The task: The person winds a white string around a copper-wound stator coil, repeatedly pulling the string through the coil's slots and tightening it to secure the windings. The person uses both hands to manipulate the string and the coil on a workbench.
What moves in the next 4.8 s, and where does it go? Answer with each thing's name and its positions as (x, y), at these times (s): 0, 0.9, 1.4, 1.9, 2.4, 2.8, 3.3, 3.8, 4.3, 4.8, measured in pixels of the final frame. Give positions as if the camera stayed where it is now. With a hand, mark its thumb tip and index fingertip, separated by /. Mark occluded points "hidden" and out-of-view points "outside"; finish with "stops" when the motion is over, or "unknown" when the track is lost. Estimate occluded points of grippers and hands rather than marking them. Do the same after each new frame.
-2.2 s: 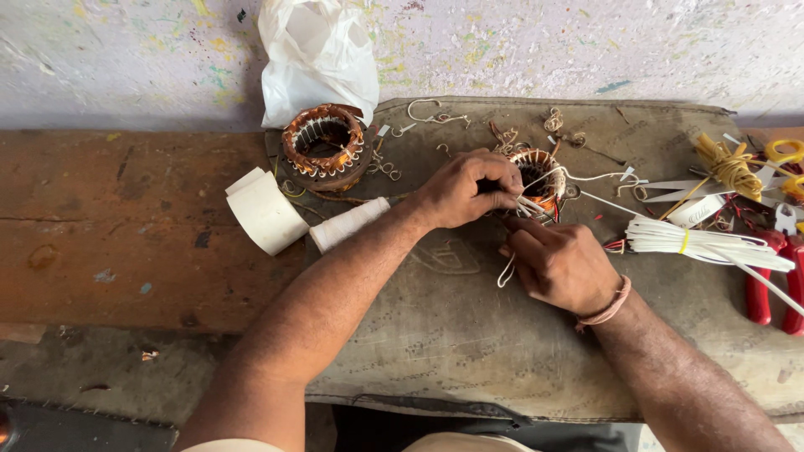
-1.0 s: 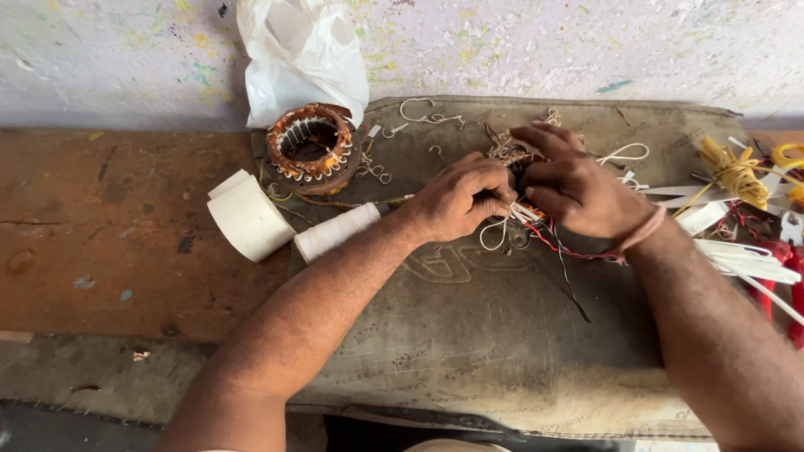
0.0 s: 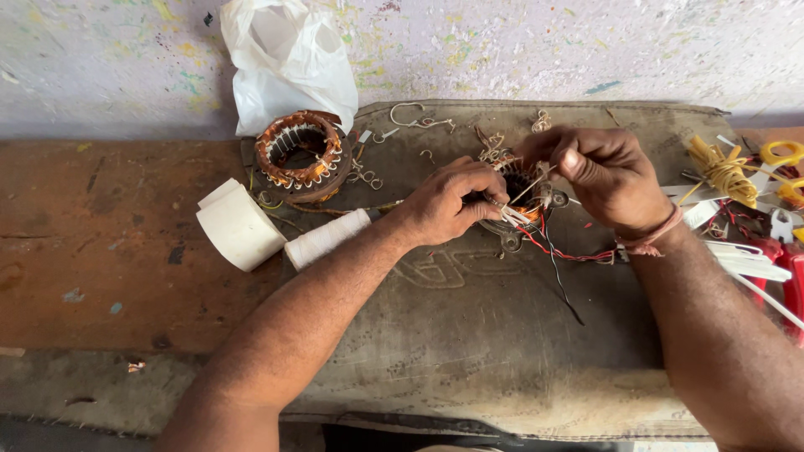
white string: (533, 185) (527, 191) (524, 194) (525, 192) (523, 191) (524, 193) (520, 195) stops
left hand: (501, 216)/(500, 199) (503, 221)/(511, 200) (498, 205)/(506, 200) (501, 201)/(510, 199) (516, 216)/(499, 204) (515, 213)/(502, 202) (500, 173)/(497, 156) (489, 227)/(502, 199) (499, 217)/(491, 206) (503, 216)/(489, 204)
right hand: (564, 154)/(548, 171) (540, 116)/(543, 148) (548, 116)/(546, 147) (552, 111)/(552, 145) (552, 111)/(551, 142) (555, 109)/(554, 143) (568, 112)/(555, 147) (566, 123)/(554, 157) (561, 127)/(558, 159) (535, 180)/(542, 192)

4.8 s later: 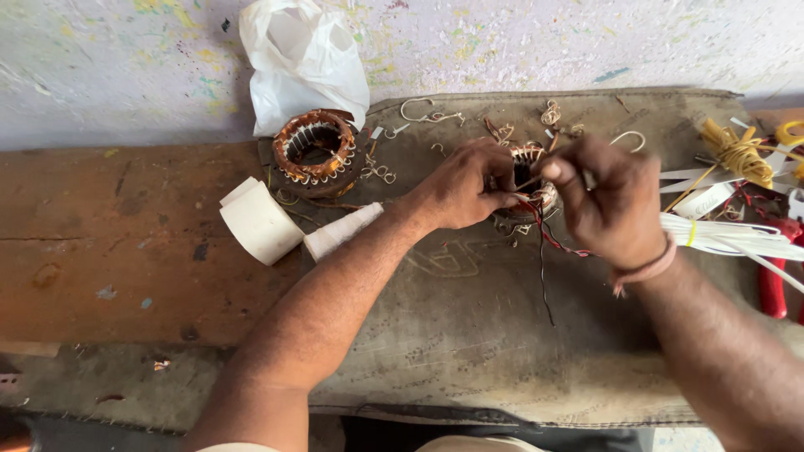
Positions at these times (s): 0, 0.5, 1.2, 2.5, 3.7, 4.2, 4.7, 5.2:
white string: (530, 182) (601, 193) (594, 197) (602, 196) (590, 217) (575, 233) (606, 278) (601, 295)
left hand: (515, 203)/(501, 193) (512, 198)/(508, 186) (523, 217)/(525, 186) (530, 215)/(528, 185) (478, 256)/(499, 247) (483, 238)/(490, 233) (478, 231)/(485, 229) (493, 237)/(501, 222)
right hand: (545, 163)/(553, 176) (492, 260)/(504, 253) (488, 259)/(499, 255) (479, 268)/(492, 267) (505, 289)/(507, 278) unknown

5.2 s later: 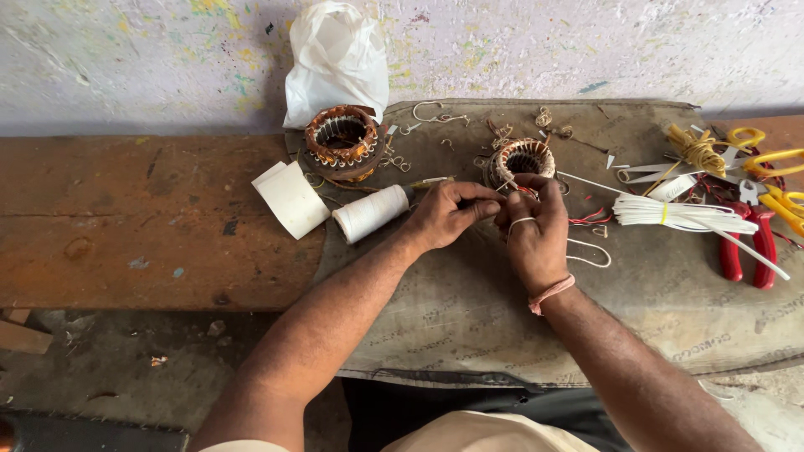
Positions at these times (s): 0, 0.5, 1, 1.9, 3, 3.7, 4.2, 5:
white string: (588, 254) (506, 253) (517, 250) (515, 236) (509, 235) (521, 240) (536, 247) (531, 244)
left hand: (499, 211)/(504, 201) (496, 204)/(482, 210) (490, 198)/(478, 202) (489, 200)/(484, 198) stops
right hand: (514, 195)/(517, 180) (504, 236)/(507, 226) (531, 236)/(534, 231) (529, 217)/(534, 217) (519, 209)/(524, 204) (557, 187)/(538, 168) (520, 168)/(508, 166) (550, 147)/(563, 151)

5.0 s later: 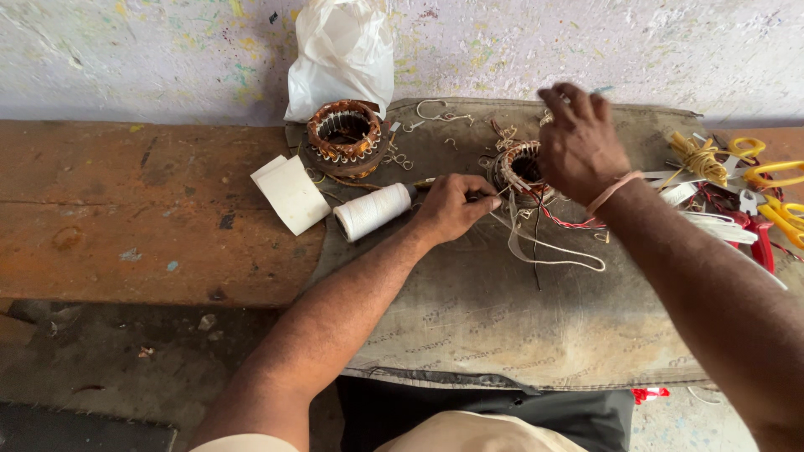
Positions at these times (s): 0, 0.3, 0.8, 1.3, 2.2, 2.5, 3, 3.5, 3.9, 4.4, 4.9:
white string: (534, 246) (569, 152) (503, 210) (523, 178) (587, 154) (580, 161) (555, 161) (555, 161) (556, 162) (497, 216) (565, 159)
left hand: (497, 203)/(493, 197) (496, 206)/(493, 200) (496, 205)/(489, 203) (486, 196)/(476, 200) (492, 180)/(495, 169) (507, 188)/(525, 172) (509, 189)/(517, 178) (514, 188)/(518, 179) (515, 194)/(520, 181) stops
right hand: (556, 150)/(568, 154) (691, 79)/(705, 77) (539, 171)/(532, 157) (579, 142)/(585, 130) (534, 184)/(532, 180) (543, 182)/(548, 181) (526, 202)/(526, 191) (508, 228)/(506, 209) (512, 224)/(508, 209) (542, 181)/(526, 170) (596, 138)/(585, 131)

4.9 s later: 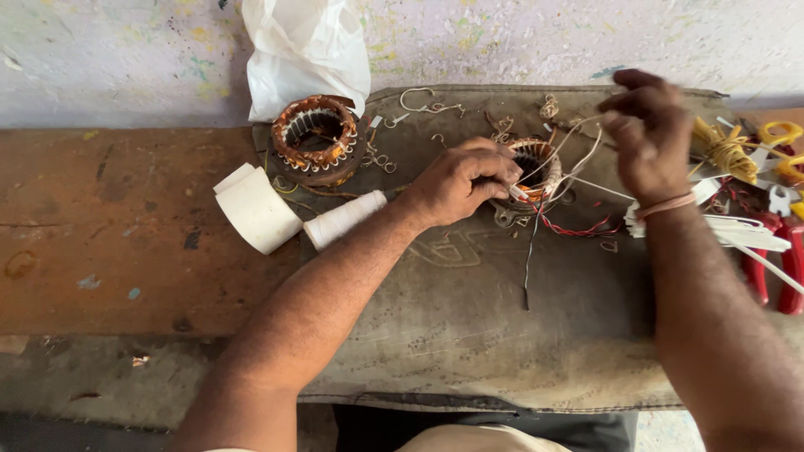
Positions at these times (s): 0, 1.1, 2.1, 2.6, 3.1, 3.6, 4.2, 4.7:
white string: (572, 148) (535, 169) (532, 167) (531, 167) (525, 171) stops
left hand: (507, 193)/(511, 180) (503, 198)/(513, 180) (522, 206)/(518, 180) (527, 202)/(508, 185) (515, 235)/(512, 176) (517, 229)/(509, 182) (511, 234)/(514, 173) (504, 231)/(511, 183)
right hand: (610, 123)/(598, 113) (563, 107)/(558, 132) (562, 87)/(559, 117) (566, 83)/(561, 115) (570, 81)/(564, 113) (576, 77)/(571, 113) stops

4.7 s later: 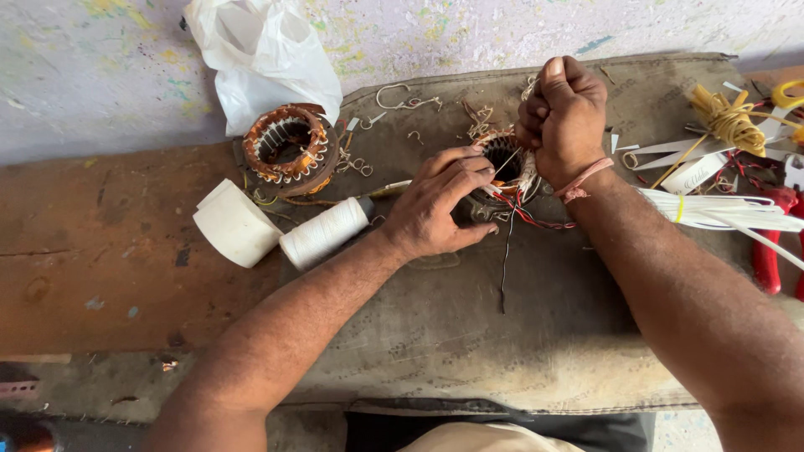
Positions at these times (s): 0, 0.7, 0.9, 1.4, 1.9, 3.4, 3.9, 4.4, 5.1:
left hand: (490, 228)/(490, 178) (481, 193)/(485, 157) (476, 188)/(487, 171) (480, 181)/(486, 173) (474, 182)/(491, 172) (491, 176)/(486, 164) (527, 421)/(574, 424) outside (493, 144)/(463, 126)
right hand: (555, 54)/(548, 93) (546, 58)/(543, 95) (549, 55)/(543, 93) (556, 53)/(548, 94) (547, 57)/(545, 93) (553, 57)/(547, 93) (540, 57)/(539, 97) (534, 63)/(534, 100) (547, 61)/(545, 98)

